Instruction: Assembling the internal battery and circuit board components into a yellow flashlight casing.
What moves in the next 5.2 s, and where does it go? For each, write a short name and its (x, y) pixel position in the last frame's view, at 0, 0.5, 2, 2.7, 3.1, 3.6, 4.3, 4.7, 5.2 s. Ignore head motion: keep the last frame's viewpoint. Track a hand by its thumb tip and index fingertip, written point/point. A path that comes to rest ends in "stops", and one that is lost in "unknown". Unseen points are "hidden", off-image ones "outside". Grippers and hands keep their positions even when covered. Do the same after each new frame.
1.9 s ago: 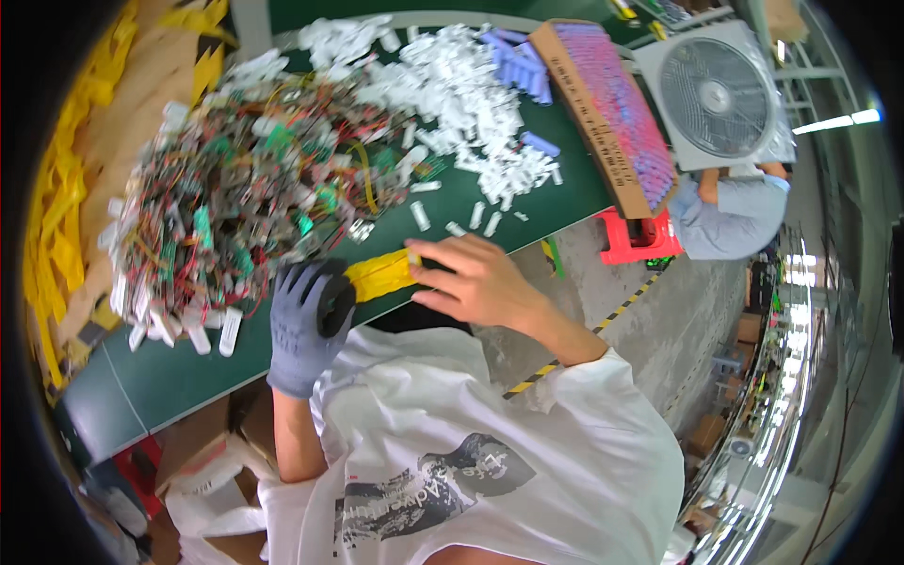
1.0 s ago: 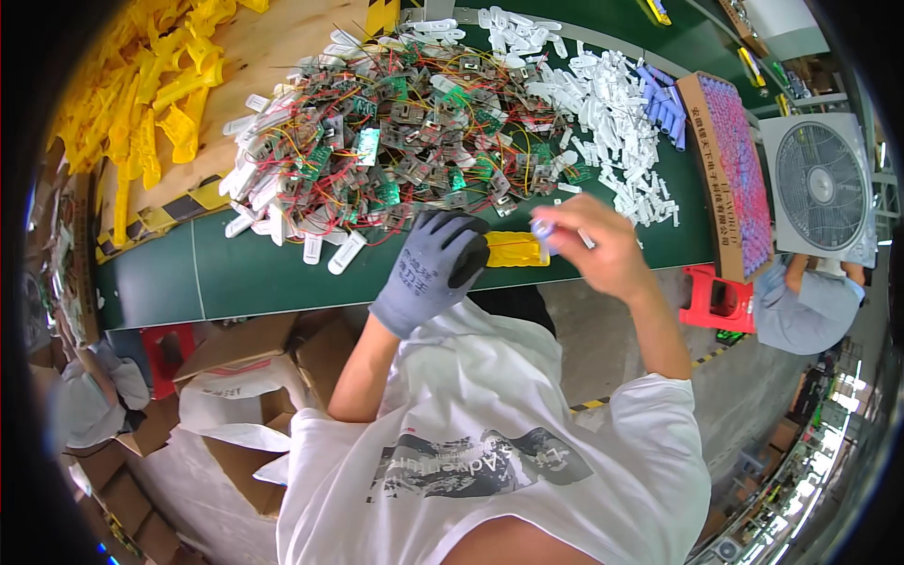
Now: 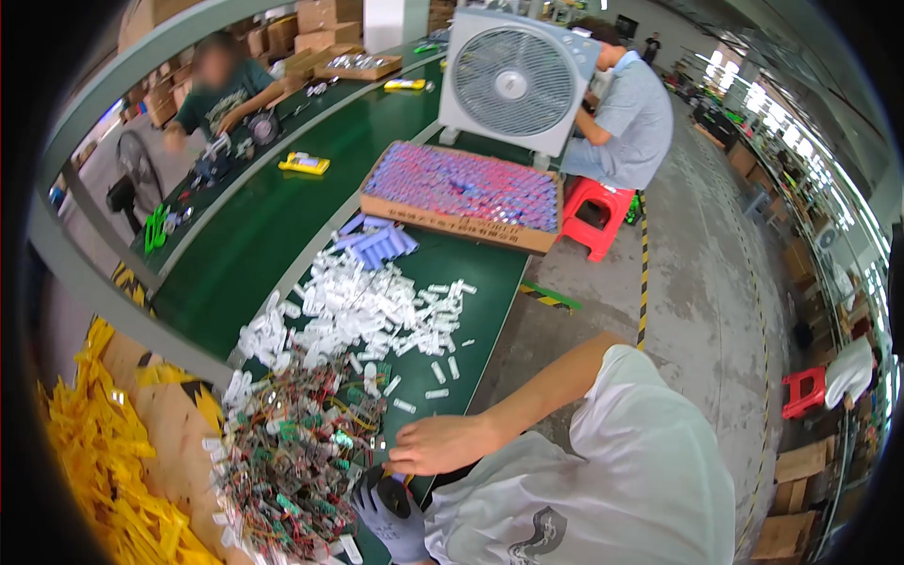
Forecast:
yellow flashlight casing: (400, 483) (400, 479) (397, 458) (401, 454) (401, 454) (398, 455) (400, 439) (403, 447) (407, 458)
green circuit board with wires: hidden (399, 489) (379, 444) (388, 445) (388, 445) (385, 447) (388, 441) (390, 438) (391, 447)
white oval plastic switch cover: hidden hidden (371, 359) (409, 426) (409, 421) (398, 434) (406, 419) (398, 405) (418, 435)
left hand: (397, 488)/(383, 477) (416, 490)/(384, 471) (380, 455)/(370, 439) (396, 449)/(375, 435) (396, 448)/(376, 436) (394, 450)/(373, 440) (411, 437)/(383, 426) (402, 441)/(379, 429) (396, 449)/(388, 439)
right hand: (415, 468)/(393, 463) (426, 463)/(394, 462) (374, 367)/(372, 358) (412, 446)/(415, 438) (410, 439)/(402, 422) (415, 448)/(389, 424) (418, 428)/(398, 405) (410, 410)/(397, 403) (417, 431)/(408, 433)

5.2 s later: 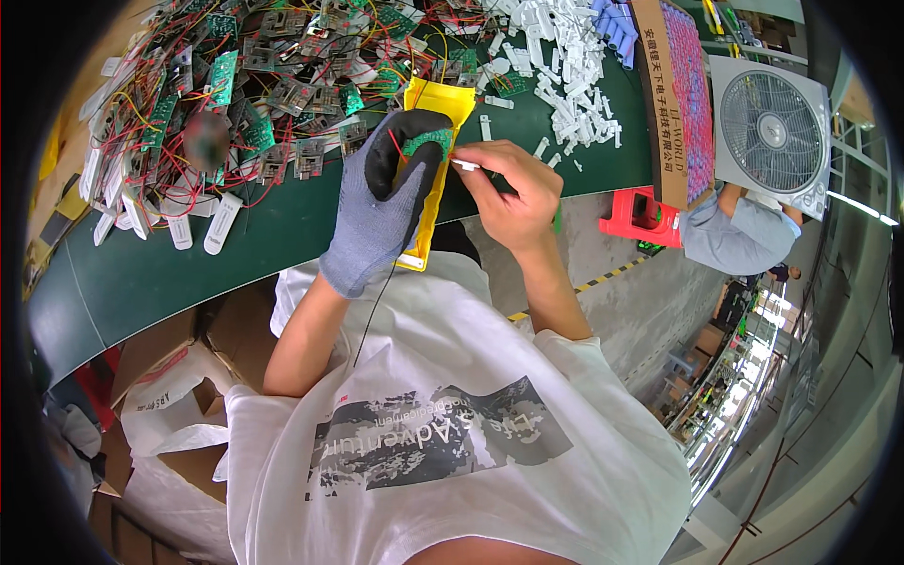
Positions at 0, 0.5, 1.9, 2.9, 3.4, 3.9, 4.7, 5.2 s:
yellow flashlight casing: (428, 172) (397, 160) (369, 138) (403, 151) (499, 71) hidden outside outside
green circuit board with wires: (429, 141) (409, 140) (376, 122) (422, 133) (539, 35) hidden hidden hidden
white oval plastic switch cover: (465, 165) (443, 160) (418, 116) (437, 135) hidden hidden hidden hidden
left hand: (434, 151)/(438, 131) (404, 152)/(406, 124) (380, 131)/(371, 99) (417, 153)/(420, 125) (537, 47)/(543, 17) unknown
right hand: (465, 161)/(464, 152) (442, 166)/(449, 162) (417, 133)/(412, 117) (438, 157)/(435, 120) (544, 127)/(560, 65) (477, 179)/(487, 169) (458, 178)/(457, 169) (493, 144)/(494, 134)

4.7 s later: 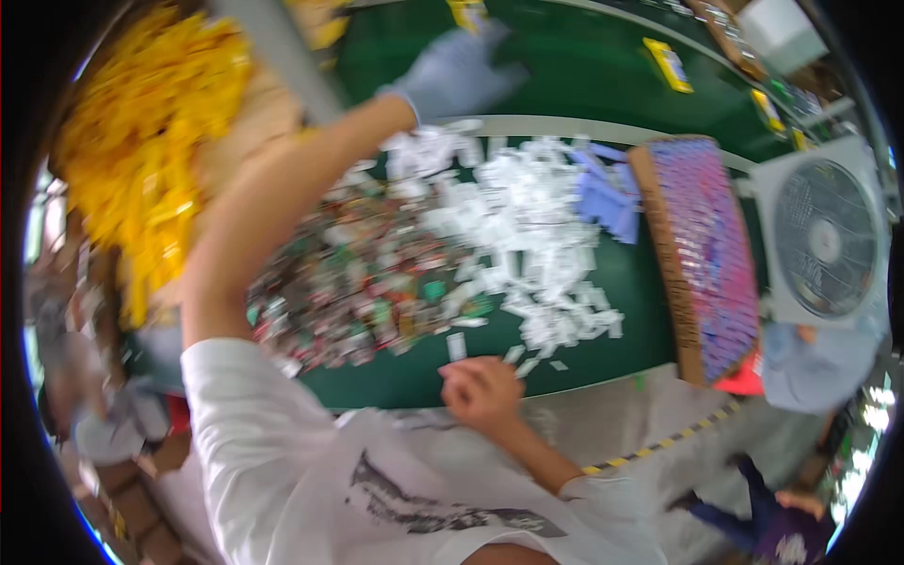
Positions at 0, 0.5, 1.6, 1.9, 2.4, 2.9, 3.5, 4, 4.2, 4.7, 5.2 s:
yellow flashlight casing: hidden hidden hidden hidden hidden (152, 105) (382, 374) (418, 339) (419, 339) stops
left hand: (506, 81)/(494, 45) (181, 238)/(170, 204) (220, 55)/(200, 50) (250, 78)/(238, 74) (252, 116)/(235, 92) (167, 100)/(138, 98) (334, 376)/(341, 327) (413, 355)/(417, 323) (402, 346)/(416, 326) (395, 338)/(418, 328) (402, 341)/(424, 330)
right hand: (455, 379)/(448, 375) (481, 354)/(477, 348) (493, 379)/(486, 372) (488, 380)/(483, 373) (479, 357)/(476, 354) (471, 351)/(470, 351) (415, 423)/(425, 370) (427, 375)/(447, 355) (426, 375)/(447, 354) (426, 375)/(446, 355) (501, 373)/(507, 357)

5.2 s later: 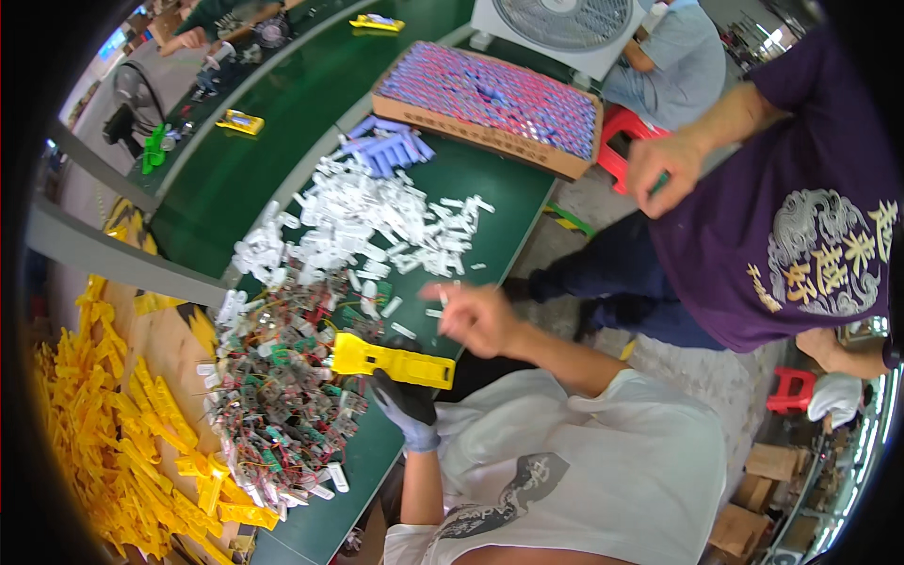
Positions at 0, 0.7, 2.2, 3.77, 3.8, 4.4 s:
yellow flashlight casing: (391, 363) (391, 348) (407, 359) (396, 375) (398, 374) (398, 345)
green circuit board with wires: hidden hidden hidden (396, 246) (398, 246) (442, 315)
left hand: (374, 374)/(383, 354) (386, 358)/(368, 336) (382, 360)/(393, 336) (388, 379)/(395, 350) (389, 376)/(397, 346) (399, 350)/(400, 326)
right hand: (449, 317)/(443, 305) (508, 157)/(506, 138) (509, 164)/(507, 150) (383, 240)/(383, 245) (383, 237)/(384, 244) (459, 311)/(448, 305)

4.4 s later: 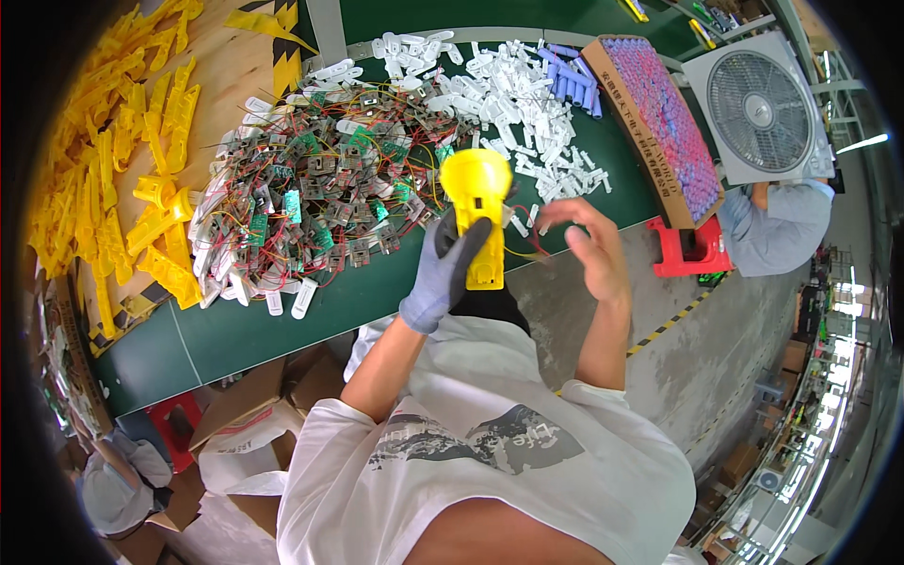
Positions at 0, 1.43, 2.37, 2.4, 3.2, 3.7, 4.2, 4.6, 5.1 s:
yellow flashlight casing: (480, 218) (398, 204) (222, 180) (225, 181) (426, 238) (439, 244) (432, 238) (431, 241) (426, 244)
green circuit board with wires: (541, 223) hidden (456, 234) (458, 239) (427, 212) (439, 215) (433, 218) (428, 217) (424, 223)
left hand: (482, 221)/(491, 205) (394, 209)/(400, 194) (168, 175)/(209, 113) (171, 180)/(209, 119) (397, 214)/(419, 212) (421, 225)/(435, 215) (423, 229)/(421, 213) (422, 236)/(421, 227) (415, 235)/(418, 222)
right hand: (563, 231)/(549, 221) (462, 230)/(458, 203) (457, 264)/(450, 219) (460, 264)/(453, 222) (428, 200)/(442, 208) (445, 205)/(459, 217) (452, 215)/(459, 219) (444, 215)/(450, 224) (441, 222)/(445, 229)

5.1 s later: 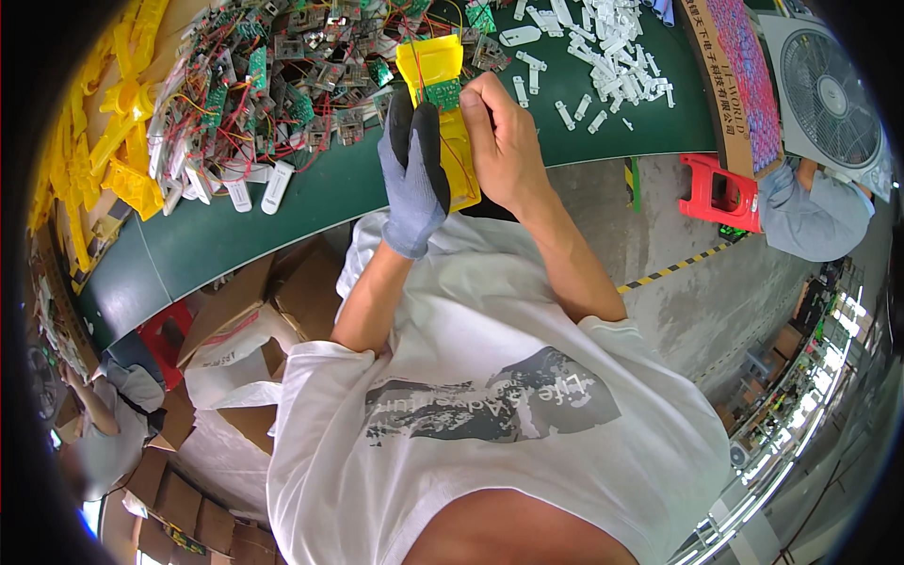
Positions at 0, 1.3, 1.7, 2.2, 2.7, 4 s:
yellow flashlight casing: (442, 121) (480, 154) (465, 143) (473, 139) (478, 143) (469, 140)
small white plastic strip: (597, 121) (597, 121) (595, 124) (592, 126) (532, 144) (524, 135)
left hand: (429, 108)/(435, 94) (463, 163)/(465, 142) (443, 157)/(439, 135) (450, 166)/(452, 135) (456, 151)/(460, 128) (436, 154)/(441, 136)
right hand: (466, 95)/(469, 106) (507, 177)/(502, 132) (575, 139)/(585, 117) (601, 125)/(608, 126) (538, 136)/(539, 127) outside

